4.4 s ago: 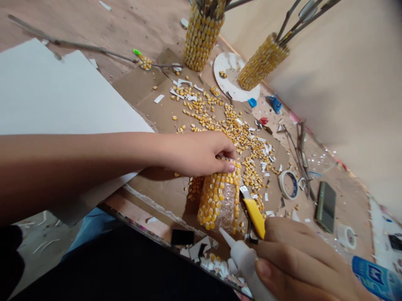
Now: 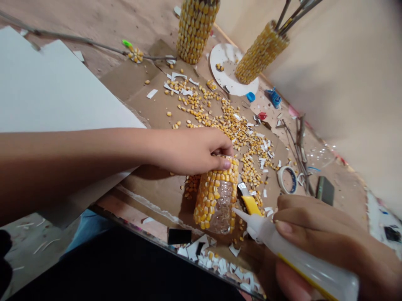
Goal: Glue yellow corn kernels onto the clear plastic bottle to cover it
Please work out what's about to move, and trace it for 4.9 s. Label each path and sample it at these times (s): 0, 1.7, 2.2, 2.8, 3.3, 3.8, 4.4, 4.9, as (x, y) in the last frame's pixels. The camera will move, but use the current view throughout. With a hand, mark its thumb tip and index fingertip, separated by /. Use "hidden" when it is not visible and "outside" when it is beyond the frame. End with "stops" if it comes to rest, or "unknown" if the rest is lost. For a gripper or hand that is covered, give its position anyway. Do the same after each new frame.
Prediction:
small white glue bottle: hidden (285, 220) (305, 220) (334, 220) (292, 201) (309, 188) (289, 174) (293, 175)
yellow utility knife: (251, 206) (251, 206) (251, 206) (251, 206) (251, 206) (251, 206) (251, 206) (265, 212)
left hand: (230, 166)/(223, 168) (230, 165)/(225, 168) (230, 166)/(225, 168) (230, 166)/(223, 168) (231, 164)/(224, 165) (231, 164)/(222, 164) (230, 165)/(230, 160) (227, 164)/(228, 158)

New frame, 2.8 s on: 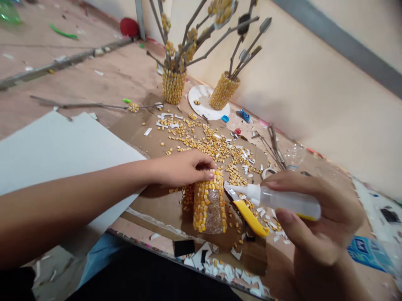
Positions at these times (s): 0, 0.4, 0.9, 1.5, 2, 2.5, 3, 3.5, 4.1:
clear plastic bottle partly covered in corn kernels: (210, 202) (209, 201) (210, 200) (208, 200) (206, 202) (194, 208) (189, 188) (188, 179) (195, 204)
small white glue bottle: (280, 201) (266, 196) (284, 184) (274, 175) stops
yellow utility knife: (249, 215) (249, 215) (249, 215) (249, 215) (243, 205) (256, 199) (231, 181) (211, 155) hidden
left hand: (215, 177)/(212, 180) (216, 176)/(212, 177) (215, 176)/(211, 176) (215, 176)/(217, 172) (213, 176)/(214, 171) (215, 180)/(217, 173) (204, 148)/(196, 149) (204, 138)/(195, 135) (212, 163)/(202, 154)
right hand: (274, 206)/(271, 187) (269, 201)/(262, 188) (288, 193)/(280, 175) (276, 178)/(274, 168) (242, 205)/(243, 194) (251, 198)/(245, 192) (206, 194)/(224, 177) (186, 174)/(208, 153) (185, 174)/(200, 155)

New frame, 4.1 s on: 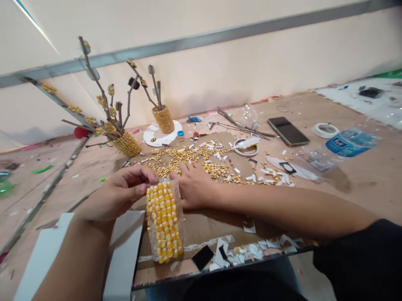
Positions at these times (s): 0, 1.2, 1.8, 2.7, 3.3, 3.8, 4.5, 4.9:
clear plastic bottle partly covered in corn kernels: (165, 222) (186, 206) (188, 207) (183, 209) (179, 209) (179, 208) (170, 211) (170, 211)
yellow utility knife: hidden (191, 159) (188, 163) (185, 152) (176, 150) (184, 145) (186, 153) (187, 149)
left hand: (154, 188)/(154, 184) (173, 176)/(176, 176) (169, 175)/(173, 174) (170, 173)/(171, 172) (171, 164)/(172, 164) (175, 172)/(177, 176) (142, 168)/(146, 168) (124, 163)/(127, 163)
right hand: (172, 200)/(176, 177) (193, 164)/(194, 166) (189, 167)/(190, 169) (180, 161)/(184, 164) (163, 161)/(173, 165) (177, 149)/(180, 153) (185, 157)/(188, 157) (183, 156)/(186, 156)

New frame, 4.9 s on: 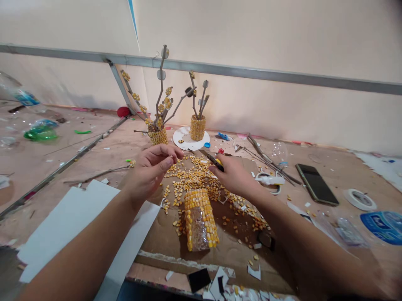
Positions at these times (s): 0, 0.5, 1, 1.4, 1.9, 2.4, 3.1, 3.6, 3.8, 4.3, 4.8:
yellow utility knife: (217, 163) (216, 160) (217, 159) (222, 158) (224, 164) (220, 166) (217, 191) (221, 194) (224, 185) (222, 172) (215, 182)
left hand: (176, 160)/(174, 159) (199, 194)/(207, 200) (199, 185)/(201, 188) (188, 163)/(186, 166) (191, 169)/(189, 172) (185, 163)/(184, 167) (191, 185)/(186, 190) (201, 186)/(197, 189) (201, 185)/(196, 187) (198, 183)/(197, 185) (198, 183)/(197, 183)
right hand: (210, 167)/(212, 168) (205, 164)/(206, 166) (206, 164)/(207, 166) (205, 161)/(206, 165) (203, 162)/(206, 175) (199, 170)/(205, 175) (201, 198)/(216, 204) (210, 207)/(221, 213) (212, 200)/(223, 206) (208, 179)/(212, 182) (207, 187)/(212, 186)

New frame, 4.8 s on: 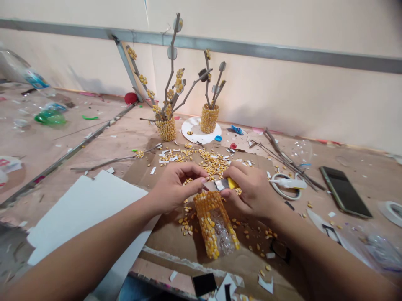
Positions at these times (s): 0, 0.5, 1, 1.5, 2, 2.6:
yellow utility knife: (229, 183) (226, 186) (246, 162) (238, 186) (244, 198) (233, 206)
left hand: (209, 182)/(208, 182) (209, 188)/(208, 187) (207, 188)/(205, 188) (211, 190)/(211, 194) (215, 189)/(217, 191) (204, 200)/(213, 193)
right hand: (220, 189)/(225, 186) (216, 190)/(222, 189) (233, 162)/(238, 170) (221, 182)/(222, 188) (225, 194)/(214, 191) (231, 210)/(224, 214)

